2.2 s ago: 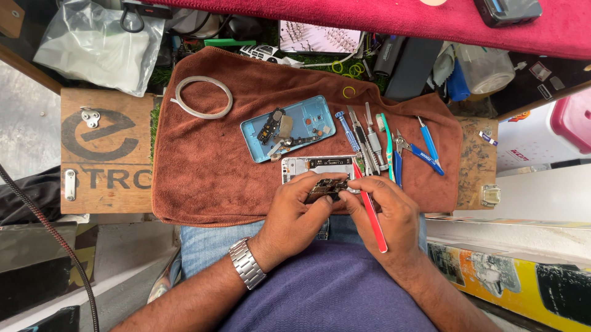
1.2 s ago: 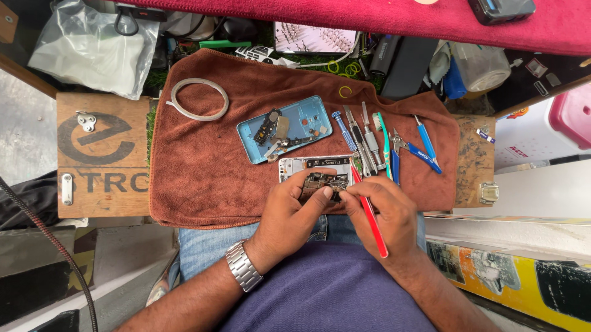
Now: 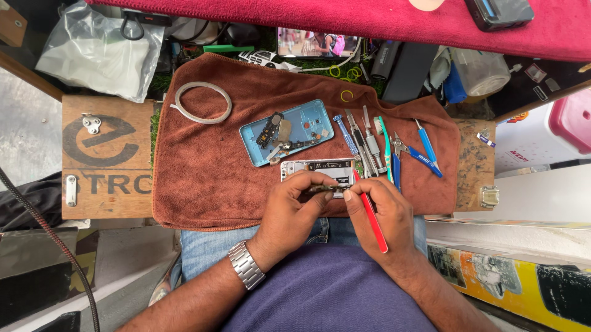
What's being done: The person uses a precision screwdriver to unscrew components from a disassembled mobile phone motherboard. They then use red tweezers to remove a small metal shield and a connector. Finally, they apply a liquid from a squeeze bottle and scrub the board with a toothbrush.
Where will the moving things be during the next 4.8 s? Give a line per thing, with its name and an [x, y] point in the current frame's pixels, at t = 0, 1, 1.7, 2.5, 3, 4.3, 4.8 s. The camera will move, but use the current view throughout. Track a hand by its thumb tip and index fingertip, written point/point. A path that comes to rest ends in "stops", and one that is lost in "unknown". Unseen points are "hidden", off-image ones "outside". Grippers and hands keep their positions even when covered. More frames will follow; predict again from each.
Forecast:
phone motherboard: [326, 188] [326, 189] [330, 187] [325, 185] [326, 186] [325, 192] [318, 179]
red tweezers: [370, 211] [371, 212] [374, 212] [361, 211] [360, 211] [365, 209] [384, 195]
left hand: [331, 194]/[333, 184] [331, 192]/[330, 185] [332, 194]/[331, 184] [328, 191]/[325, 179] [328, 192]/[326, 180] [330, 197]/[328, 188] [319, 181]/[318, 171]
right hand: [348, 192]/[351, 189] [350, 192]/[355, 190] [350, 192]/[358, 188] [340, 199]/[344, 190] [340, 202]/[345, 194] [344, 197]/[348, 190] [368, 179]/[368, 167]

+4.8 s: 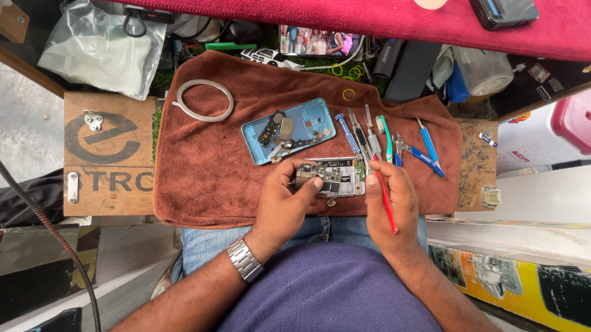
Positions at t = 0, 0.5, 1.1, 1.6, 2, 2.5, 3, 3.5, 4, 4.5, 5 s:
red tweezers: [384, 194] [351, 201] [351, 223] [349, 196] [349, 226] [351, 227] [354, 207] [377, 140] [364, 97] [348, 45] outside
translucent squeeze bottle: [430, 3] [430, 3] [430, 3] [430, 3] [430, 3] [430, 3] [430, 3] [430, 3] [430, 3] [430, 3] outside
small metal shield: [331, 202] [331, 201] hidden hidden hidden hidden hidden hidden hidden hidden outside
right hand: [368, 178]/[369, 166] [336, 208]/[336, 195] [334, 207]/[327, 195] [338, 203]/[336, 185] [334, 216]/[331, 206] [333, 214]/[332, 204] [338, 209]/[343, 204] [346, 141]/[353, 138] unknown

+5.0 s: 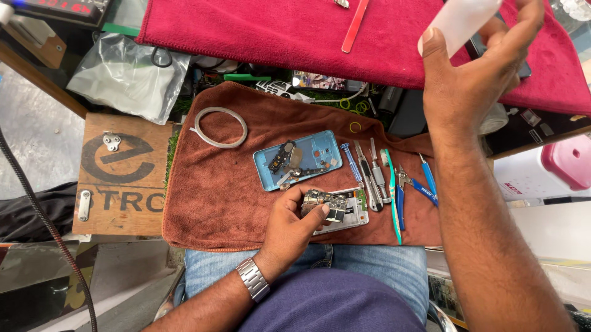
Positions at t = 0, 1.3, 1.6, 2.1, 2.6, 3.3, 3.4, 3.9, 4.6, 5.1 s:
phone motherboard: [324, 206] [331, 214] [338, 216] [338, 217] stops
translucent squeeze bottle: [459, 22] [433, 197] [439, 198] [435, 200] [438, 199] [438, 200] [437, 200] [440, 202] [409, 173] [445, 43]
left hand: [327, 207]/[325, 199] [342, 229]/[331, 199] [346, 234]/[333, 200] [346, 236]/[332, 202] [348, 238]/[333, 202] stops
right hand: [433, 54]/[524, 11] [426, 204]/[438, 180] [437, 202]/[436, 184] [433, 204]/[422, 189] [436, 201]/[424, 191] [435, 199]/[422, 192] [432, 200]/[420, 193] [432, 200]/[422, 194] [392, 184]/[417, 152] [429, 44]/[484, 20]

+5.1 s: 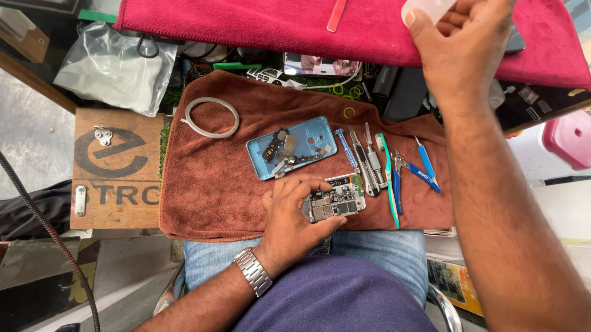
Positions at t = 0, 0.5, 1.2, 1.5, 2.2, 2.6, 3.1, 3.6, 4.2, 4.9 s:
translucent squeeze bottle: [429, 6] [416, 33] stops
green toothbrush: [390, 181] [390, 181] [393, 174] [406, 171] [377, 181] [369, 184] [360, 191] [362, 191] [372, 186] [372, 190]
right hand: [417, 15]/outside [414, 166]/[434, 153] [397, 187]/[402, 177] [408, 181]/[414, 173] [397, 176]/[393, 179] [388, 178]/[387, 181] [378, 182]/[379, 184] [381, 180]/[381, 183] [389, 176]/[391, 180] [388, 180]/[389, 181]

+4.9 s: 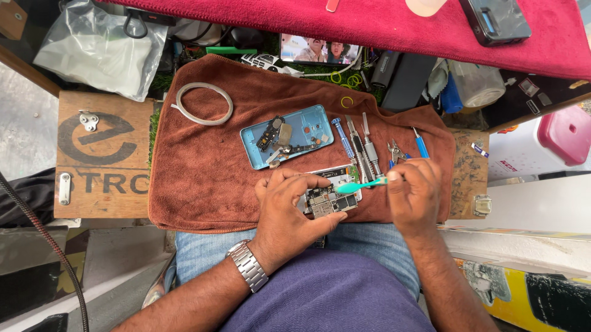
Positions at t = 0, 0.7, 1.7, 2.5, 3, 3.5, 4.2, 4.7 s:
green toothbrush: [377, 183] [367, 184] [381, 183] [379, 175] [366, 182] [365, 186] [349, 195] [354, 186]
right hand: [389, 172]/[390, 174] [379, 174]/[382, 176] [390, 174]/[392, 173] [387, 168]/[390, 169] [378, 174]/[382, 173] [378, 178]/[384, 175] [362, 188]/[369, 183] [365, 182]/[372, 178]

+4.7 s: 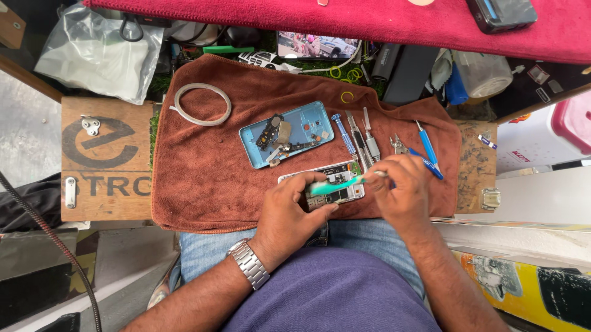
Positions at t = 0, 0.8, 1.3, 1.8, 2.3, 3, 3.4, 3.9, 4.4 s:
phone motherboard: [326, 192] [320, 181] [308, 194] [305, 196] [302, 194] [297, 189] [313, 195] [290, 186] [290, 185]
green toothbrush: [353, 182] [363, 187] [346, 205] [346, 202] [357, 193] [337, 196] stops
left hand: [334, 209]/[322, 180] [316, 180]/[315, 165] [287, 179]/[329, 173] [276, 159]/[321, 181] [270, 156]/[323, 180] [272, 158]/[312, 166] [290, 166]/[330, 180] [260, 158]/[304, 163] [260, 156]/[305, 164]
right hand: [364, 177]/[371, 173] [375, 183]/[379, 187] [360, 202]/[363, 204] [363, 195]/[369, 191] [367, 187]/[375, 186] [350, 207]/[351, 206] [345, 209]/[349, 213] stops

